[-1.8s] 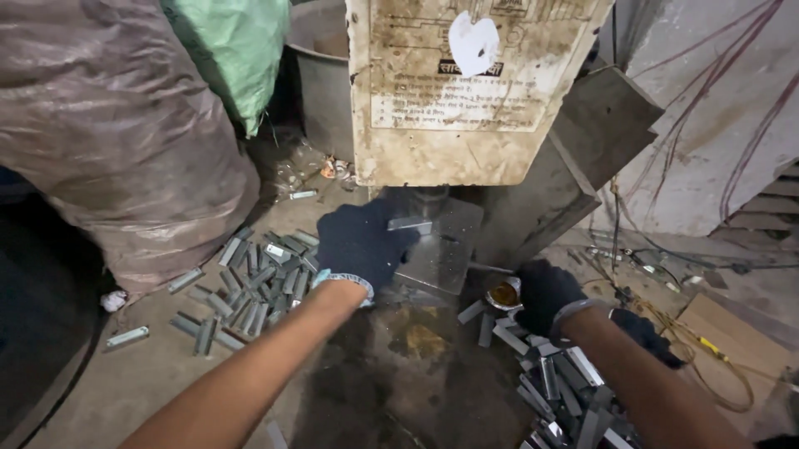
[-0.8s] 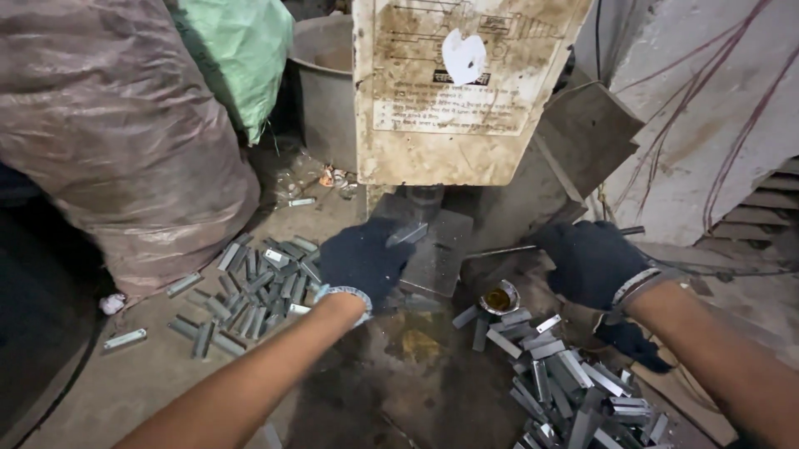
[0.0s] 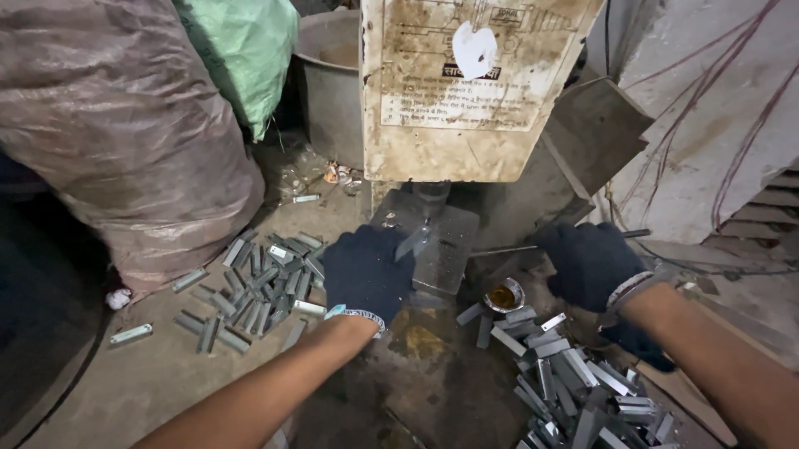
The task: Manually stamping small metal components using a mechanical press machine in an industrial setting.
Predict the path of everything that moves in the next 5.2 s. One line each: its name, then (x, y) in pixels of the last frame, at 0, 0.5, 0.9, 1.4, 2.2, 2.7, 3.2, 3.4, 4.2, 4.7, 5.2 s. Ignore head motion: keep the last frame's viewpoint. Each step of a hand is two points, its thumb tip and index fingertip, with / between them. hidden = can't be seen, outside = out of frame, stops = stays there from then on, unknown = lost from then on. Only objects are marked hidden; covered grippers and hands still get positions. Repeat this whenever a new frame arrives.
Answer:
press lever rod: (552, 244) (522, 265) (505, 269) (495, 277) (549, 233) stops
small metal channel piece: (411, 242) (414, 234) (405, 219) (407, 219) (408, 219) (412, 216) (412, 232) (340, 217) hidden hidden hidden
left hand: (406, 256)/(399, 242) (404, 232)/(395, 218) (386, 212)/(387, 204) (384, 218)/(384, 202) (389, 220)/(391, 206) (390, 205)/(397, 198) (403, 245)/(403, 230) (325, 236)/(328, 224) (306, 330)/(296, 314) (353, 364)/(359, 337) (438, 308)/(449, 285)
right hand: (553, 282)/(538, 241) (535, 313)/(539, 268) (521, 315)/(521, 275) (515, 322)/(512, 278) (537, 436)/(501, 383) (555, 305)/(533, 282) outside/(602, 383) (558, 383)/(521, 350) (514, 405)/(501, 396) (487, 403)/(466, 378) (463, 307)/(440, 266)

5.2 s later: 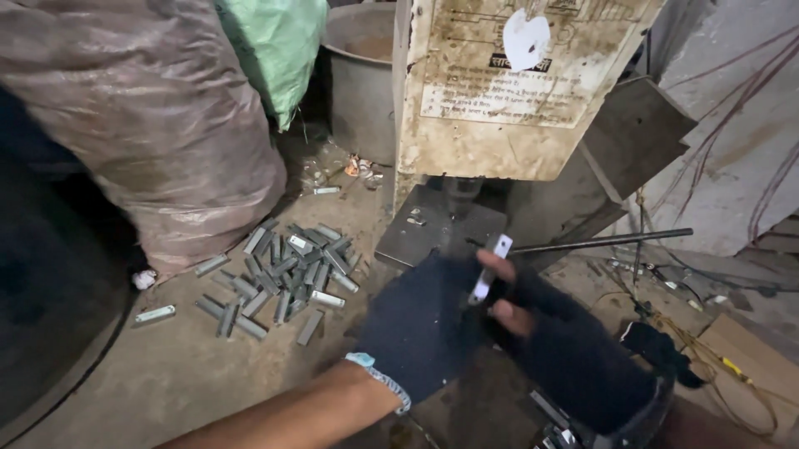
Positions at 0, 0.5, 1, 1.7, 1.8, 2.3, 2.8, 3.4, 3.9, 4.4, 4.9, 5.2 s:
press lever rod: (597, 242) (597, 242) (572, 243) (525, 266) (521, 265) (523, 268) (584, 239) (577, 236) (583, 240) (566, 252) (514, 278) (513, 277)
small metal channel piece: (491, 268) (423, 232) (435, 230) (435, 217) (435, 216) (435, 216) (433, 215) (432, 219) stops
left hand: (476, 311)/(488, 288) (414, 238)/(409, 228) (433, 243)/(419, 229) (415, 217)/(420, 195) (415, 214)/(420, 194) (420, 215)/(420, 202) (412, 218)/(424, 199) (417, 224)/(424, 211) (409, 223)/(417, 206) (418, 230)/(416, 219) (424, 234)/(408, 235) (424, 232)/(404, 231)
right hand: (500, 311)/(475, 266) (503, 265)/(488, 265) (558, 282)/(550, 238) (533, 303)/(534, 264) (528, 306)/(531, 262) (531, 313)/(523, 268) (559, 265)/(549, 238) (550, 253)/(548, 246) (550, 259)/(553, 252) (539, 266)/(554, 247) (510, 302)/(524, 283) (506, 304)/(522, 286)

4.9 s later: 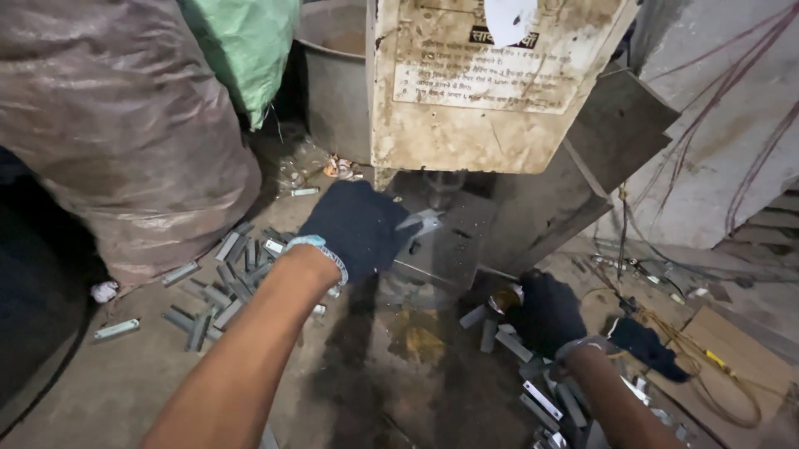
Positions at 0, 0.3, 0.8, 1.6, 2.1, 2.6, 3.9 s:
press lever rod: (509, 277) (508, 276) (506, 277) (505, 280) (581, 245) (581, 243) (534, 270)
left hand: (411, 230)/(393, 232) (410, 227)/(388, 228) (410, 223)/(390, 227) (387, 201)/(401, 195) (396, 212)/(412, 196) (408, 245)/(412, 225) (394, 214)/(397, 204)
right hand: (504, 304)/(519, 283) (501, 306)/(517, 286) (500, 311)/(518, 287) (505, 314)/(517, 287) (564, 265)/(573, 255) (558, 266)/(568, 247) (530, 311)/(551, 273)

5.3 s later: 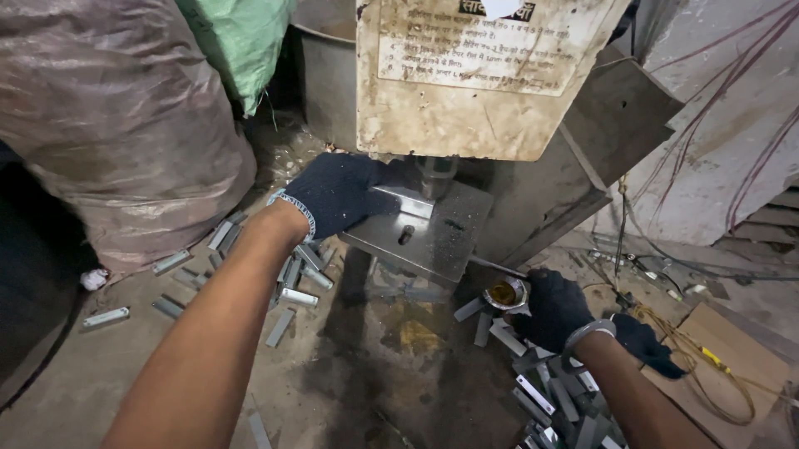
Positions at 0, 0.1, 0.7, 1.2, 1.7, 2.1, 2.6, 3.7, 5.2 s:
press lever rod: (514, 273) (514, 273) (520, 268) (567, 238) (518, 268) (506, 275) (518, 268) (570, 236) (570, 236)
small metal channel piece: (407, 201) (407, 201) (404, 206) (404, 206) (405, 206) (407, 201) (404, 203) (390, 209) (372, 199)
left hand: (396, 202)/(376, 189) (390, 203)/(380, 186) (389, 207)/(379, 189) (395, 218)/(395, 189) (396, 217)/(387, 191) (399, 207)/(396, 182) (395, 204)/(392, 183) (378, 208)/(372, 199) (393, 209)/(363, 156)
right hand: (506, 320)/(530, 282) (506, 321)/(529, 281) (528, 307)/(533, 281) (569, 261)/(579, 240) (539, 290)/(542, 278) (507, 309)/(524, 288) (530, 291)/(541, 281) (559, 263)/(575, 239) (552, 264)/(570, 237)

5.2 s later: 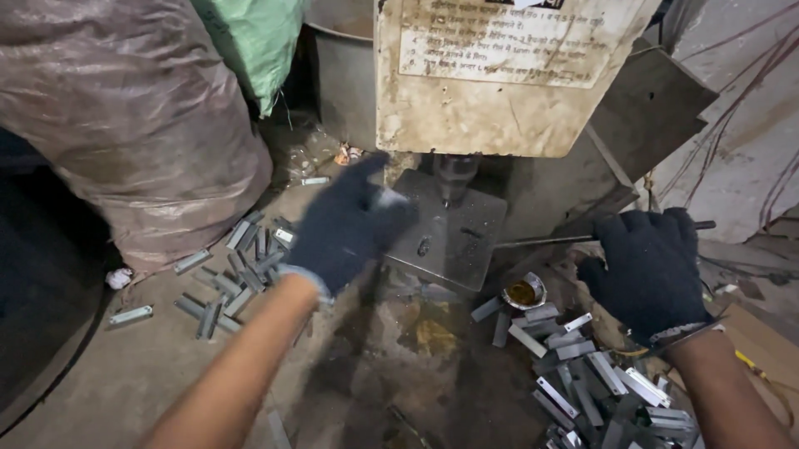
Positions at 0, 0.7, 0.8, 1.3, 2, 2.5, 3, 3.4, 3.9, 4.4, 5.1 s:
press lever rod: (597, 237) (567, 264) (569, 263) (542, 266) (526, 278) (597, 236) (601, 233) (600, 237) (587, 250) (552, 268) (583, 254)
small metal channel piece: (391, 200) (439, 213) (441, 213) (433, 203) (429, 205) (426, 205) (429, 216) (433, 232) (444, 223) (431, 209) (423, 208)
left hand: (413, 210)/(381, 155) (453, 221)/(430, 180) (453, 217)/(432, 180) (446, 215)/(441, 189) (445, 216)/(435, 174) (435, 215)/(434, 193) (432, 225)/(431, 207) (421, 235)/(412, 234) (438, 238)/(429, 226) (408, 204)/(418, 185) (413, 212)/(406, 191)
right hand: (578, 266)/(597, 238) (564, 294)/(580, 267) (562, 302)/(577, 265) (542, 305)/(555, 278) (534, 316)/(549, 286) (597, 265)/(609, 236) (594, 262)/(610, 235) (590, 268)/(607, 238) (581, 283)/(592, 251) (546, 308)/(566, 274) (586, 289)/(586, 260)

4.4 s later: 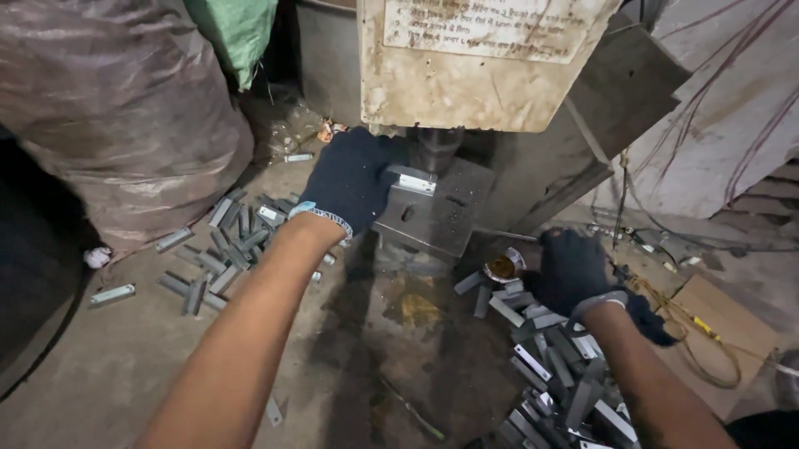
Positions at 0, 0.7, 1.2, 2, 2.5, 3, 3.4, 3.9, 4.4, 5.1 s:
press lever rod: (529, 238) (558, 223) (581, 197) (581, 197) (581, 197) (581, 197) (581, 197) (581, 197) (581, 197) (550, 232)
small metal channel piece: (412, 180) (404, 179) (408, 171) (441, 193) (408, 173) (409, 192) (303, 294) hidden hidden hidden
small metal channel piece: hidden hidden hidden hidden hidden hidden (516, 342) (456, 318) (408, 189) (411, 179)
left hand: (390, 175)/(400, 156) (395, 182)/(387, 162) (396, 170)/(389, 151) (445, 204)/(431, 201) (394, 174)/(387, 155) (402, 196)/(397, 192) (289, 287)/(297, 285) (347, 246)/(368, 241) (409, 205)/(406, 183) (398, 180)/(397, 154)
right hand: (523, 277)/(542, 245) (561, 257)/(561, 231) (530, 337)/(522, 301) unknown

